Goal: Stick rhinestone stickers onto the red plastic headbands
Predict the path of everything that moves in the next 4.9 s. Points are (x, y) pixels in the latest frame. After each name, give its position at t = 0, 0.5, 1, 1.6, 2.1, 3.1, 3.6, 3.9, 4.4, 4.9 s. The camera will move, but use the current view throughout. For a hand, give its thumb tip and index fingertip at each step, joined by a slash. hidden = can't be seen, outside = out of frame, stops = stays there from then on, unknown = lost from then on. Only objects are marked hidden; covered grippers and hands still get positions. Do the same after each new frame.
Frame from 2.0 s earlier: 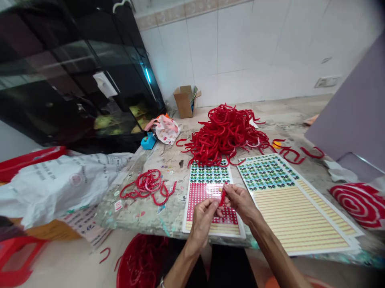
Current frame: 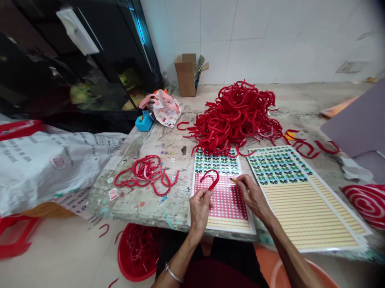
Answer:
red plastic headband: (213, 174) (196, 176) (192, 183) (192, 184) (192, 184) (192, 184) (192, 184) (192, 184) (207, 181) (204, 175)
small yellow-handled knife: (233, 181) (236, 184) (206, 212) hidden hidden hidden hidden hidden (219, 198) (228, 193)
red rhinestone sticker strip: hidden hidden hidden hidden hidden hidden (205, 208) (206, 205) (208, 201) (210, 195)
left hand: (212, 192)/(212, 194) (196, 190)/(197, 191) (189, 201)/(190, 202) (187, 202)/(189, 204) (187, 202)/(189, 204) (188, 202)/(189, 203) (187, 201)/(189, 203) (188, 201)/(189, 203) (200, 199)/(203, 200) (200, 193)/(201, 194)
right hand: (239, 183)/(235, 184) (239, 185)/(238, 186) (211, 211)/(210, 212) (199, 210)/(201, 211) (200, 211)/(201, 211) (197, 214)/(201, 215) (214, 199)/(217, 201) unknown

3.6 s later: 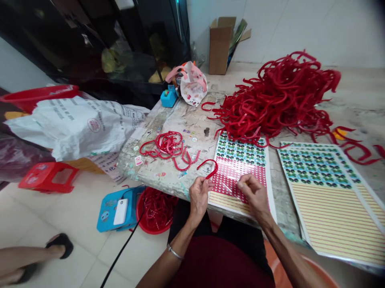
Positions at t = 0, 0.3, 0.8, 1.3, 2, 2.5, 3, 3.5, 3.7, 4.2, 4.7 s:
red plastic headband: (214, 164) (215, 164) (238, 162) (235, 156) (238, 158) (245, 165) (246, 168) stops
small yellow-handled knife: hidden hidden (248, 181) (257, 180) (248, 193) stops
red rhinestone sticker strip: (227, 189) (230, 187) (236, 182) (237, 178) (243, 178) (260, 166) stops
left hand: (208, 179)/(209, 182) (209, 180)/(210, 182) (229, 179)/(230, 180) (229, 173)/(229, 174) (234, 175)/(236, 176) (242, 180)/(243, 184) (244, 180)/(246, 185) (247, 181)/(248, 185) (248, 182)/(248, 184) (249, 182)/(249, 184) (246, 179)/(248, 186)

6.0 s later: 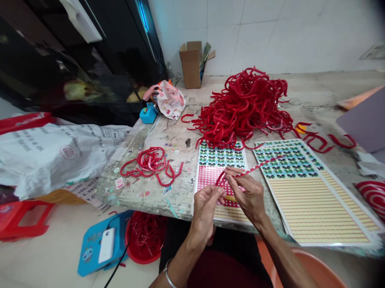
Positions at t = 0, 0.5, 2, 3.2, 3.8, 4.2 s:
red plastic headband: (221, 177) (224, 179) (223, 177) (224, 182) (229, 183) (230, 185)
red rhinestone sticker strip: (256, 167) (250, 165) (264, 171) (236, 167) (251, 159) (251, 159)
left hand: (222, 187)/(226, 193) (225, 190)/(228, 196) (223, 188)/(226, 194) (226, 192)/(228, 197) (229, 195)/(232, 199) (230, 194)/(236, 200)
right hand: (229, 180)/(224, 178) (232, 177)/(227, 178) (231, 179)/(226, 174) (230, 177)/(227, 170) (236, 179)/(233, 172) (234, 181)/(232, 176)

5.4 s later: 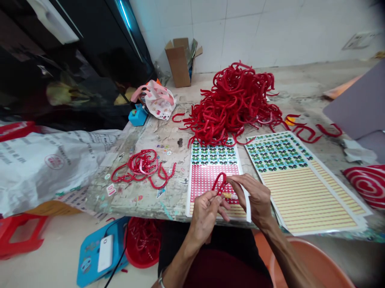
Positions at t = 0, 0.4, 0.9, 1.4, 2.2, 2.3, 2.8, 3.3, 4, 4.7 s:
red plastic headband: (222, 177) (222, 177) (224, 178) (224, 179) (222, 185) (221, 185) (223, 186) (225, 187) stops
red rhinestone sticker strip: (247, 198) (258, 200) (254, 196) (245, 189) (241, 206) (235, 210) (242, 176) (248, 187) (231, 190) (240, 188)
left hand: (223, 195)/(226, 200) (225, 195)/(227, 198) (226, 196)/(229, 200) (225, 196)/(232, 201) (227, 192)/(235, 196) (228, 191)/(236, 197) (226, 195)/(230, 204) (228, 198)/(233, 199) (228, 201)/(234, 204) (229, 199)/(234, 206)

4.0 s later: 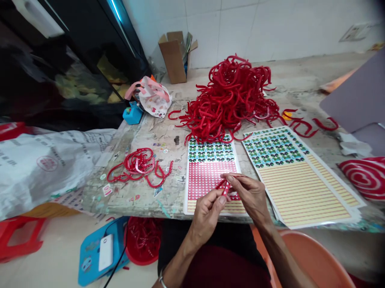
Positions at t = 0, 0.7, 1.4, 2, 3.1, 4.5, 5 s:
red rhinestone sticker strip: (227, 187) (237, 184) (223, 173) (221, 173) (232, 173) (221, 175) (224, 180)
right hand: (229, 179)/(224, 177) (228, 181)/(222, 174) (223, 181)/(223, 167) (223, 189)/(222, 189) (229, 179)/(231, 181) (226, 186)/(229, 173) (224, 192)/(225, 196)

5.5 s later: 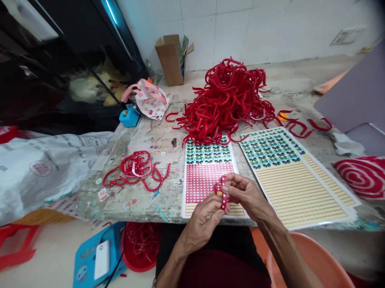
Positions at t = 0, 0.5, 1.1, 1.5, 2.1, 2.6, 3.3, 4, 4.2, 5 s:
red plastic headband: (223, 191) (219, 197) (170, 170) stops
red plastic headband: (236, 141) (236, 141) (238, 136) (227, 157) (196, 171) (181, 179) (184, 182) stops
small yellow-handled knife: (223, 194) (223, 194) (223, 194) (223, 194) (217, 195) (203, 195) hidden hidden hidden hidden
red rhinestone sticker strip: (224, 194) (220, 198) (170, 168) stops
left hand: (224, 211)/(232, 215) (220, 213)/(227, 218) (188, 183)/(188, 175) (212, 184)/(215, 179) (195, 187)/(195, 186) (181, 197)/(183, 197) (181, 200)/(184, 200) stops
right hand: (225, 188)/(223, 182) (220, 177)/(223, 188) (238, 138)/(239, 141) (232, 159)/(231, 162) (217, 187)/(215, 186) (209, 197)/(205, 198) (191, 199)/(192, 200) stops

